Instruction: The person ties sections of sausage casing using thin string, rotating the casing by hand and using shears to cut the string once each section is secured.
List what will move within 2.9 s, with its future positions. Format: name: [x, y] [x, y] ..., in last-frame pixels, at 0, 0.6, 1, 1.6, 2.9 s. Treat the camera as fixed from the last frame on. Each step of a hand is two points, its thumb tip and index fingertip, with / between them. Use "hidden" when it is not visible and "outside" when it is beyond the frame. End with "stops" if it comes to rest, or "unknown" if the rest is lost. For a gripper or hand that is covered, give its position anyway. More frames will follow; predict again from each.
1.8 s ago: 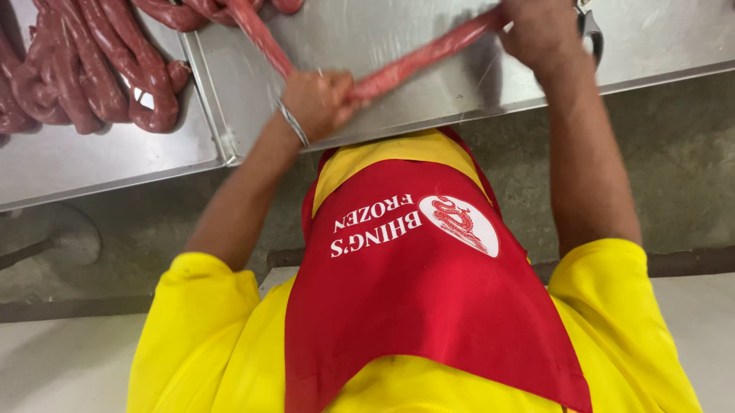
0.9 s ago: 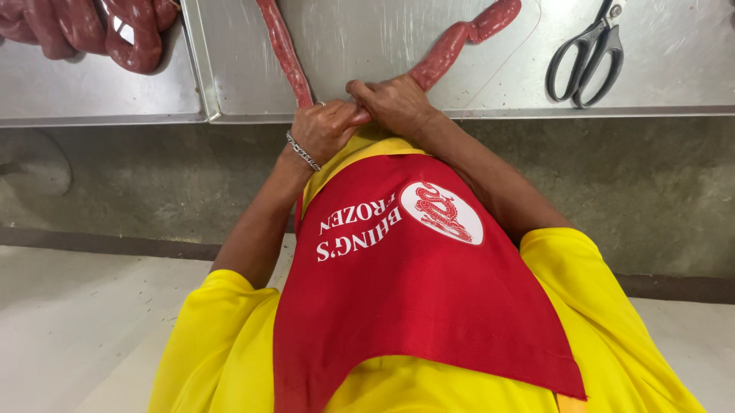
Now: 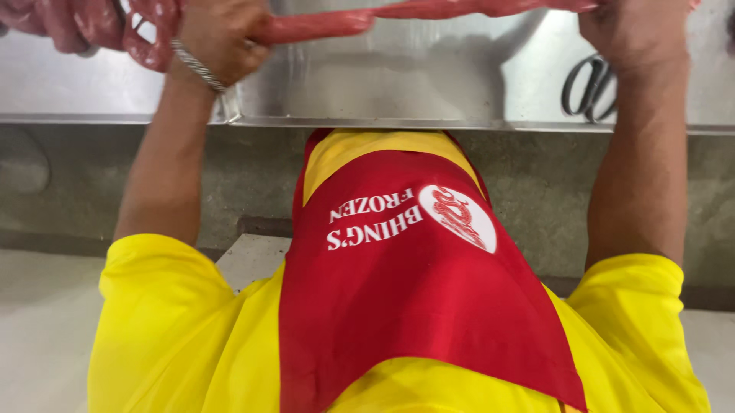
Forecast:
long red sausage: [345, 22] [399, 97] [466, 78] [467, 67] [513, 60]
left hand: [264, 46]/[260, 39] [347, 105]/[348, 87] [294, 76]/[287, 71] [294, 85]/[287, 67] [366, 80]/[370, 105]

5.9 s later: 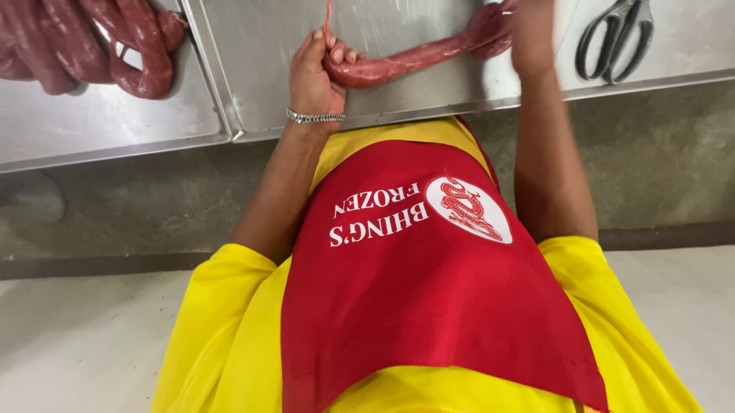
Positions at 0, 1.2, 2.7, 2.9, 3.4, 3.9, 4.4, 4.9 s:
long red sausage: [473, 40] [413, 54] [484, 61] [515, 48] [500, 41] [479, 44] [449, 67] [462, 53]
left hand: [320, 31]/[330, 48] [245, 31]/[276, 51] [279, 44]/[302, 76] [365, 55]/[364, 86] [382, 74]/[381, 88] [316, 41]/[332, 75] [296, 40]/[322, 78] [272, 21]/[299, 58]
right hand: [432, 71]/[444, 9] [365, 75]/[374, 64] [449, 66]/[465, 42] [436, 102]/[440, 10] [461, 47]/[460, 36] [409, 55]/[414, 5] [355, 114]/[357, 95] [397, 71]/[407, 64]

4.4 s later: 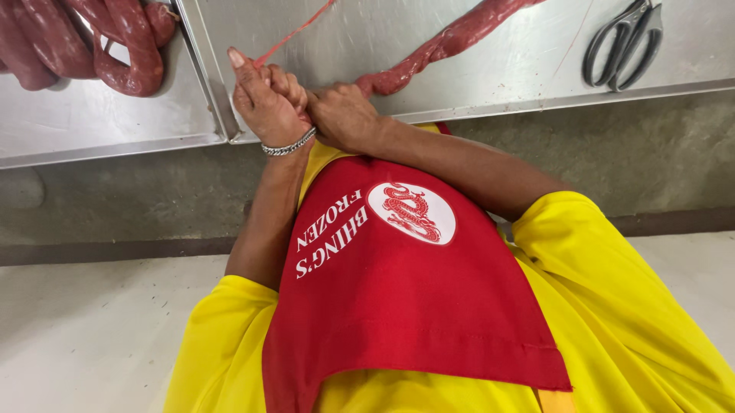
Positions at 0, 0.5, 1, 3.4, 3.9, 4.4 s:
long red sausage: [396, 77] [401, 66] [398, 50] [387, 29] [384, 12] [398, 38]
left hand: [228, 57]/[262, 93] [197, 41]/[233, 75] [298, 39]/[295, 59] [413, 47]/[380, 32] [418, 42]/outside [443, 51]/[424, 15]
right hand: [309, 123]/[309, 105] [342, 83]/[351, 76] [318, 86]/[316, 5] outside outside outside

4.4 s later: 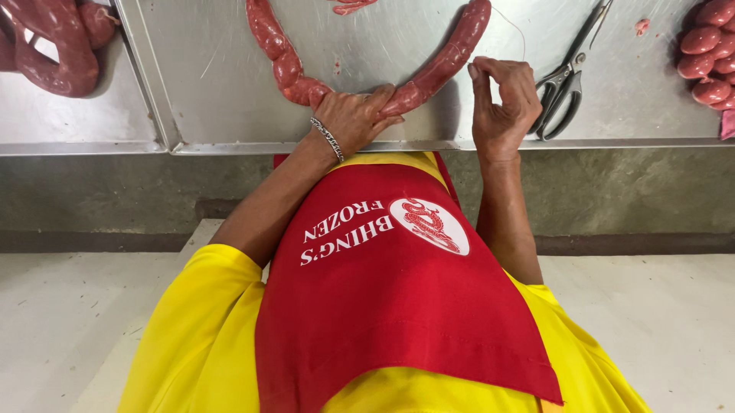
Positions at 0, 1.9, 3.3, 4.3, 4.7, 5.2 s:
long red sausage: [362, 106] [337, 102] [174, 111] [222, 131] [187, 145] [223, 137]
thin white string: [520, 40] hidden [446, 151] [353, 183] [460, 162] [294, 120]
left hand: [402, 125]/[388, 89] [375, 113]/[369, 84] [282, 75]/[296, 83] [301, 71]/[304, 95] [266, 111]/[294, 80] [293, 75]/[289, 100]
right hand: [473, 66]/[477, 63] [534, 39]/outside [476, 144]/[477, 125] [377, 231]/[376, 228] [459, 188]/[448, 188] [314, 143]/[312, 92]

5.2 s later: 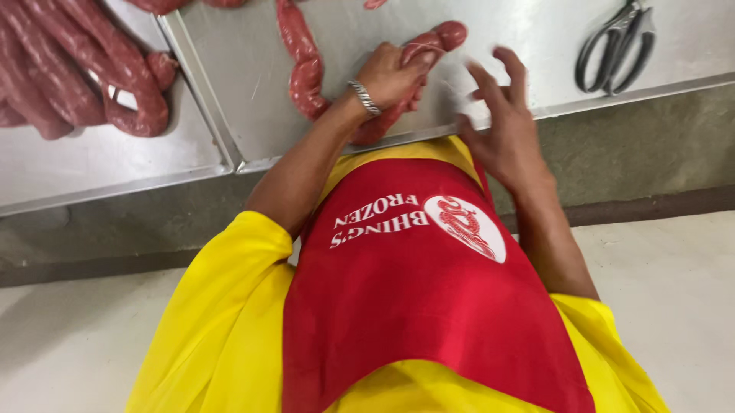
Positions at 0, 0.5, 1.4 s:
thin white string: [457, 98] [541, 184] [446, 115]
left hand: [427, 59]/[420, 86] [421, 50]/[429, 71] [404, 51]/[400, 77]
right hand: [465, 120]/[468, 68] [514, 199]/[515, 196] [468, 140]/[466, 139]

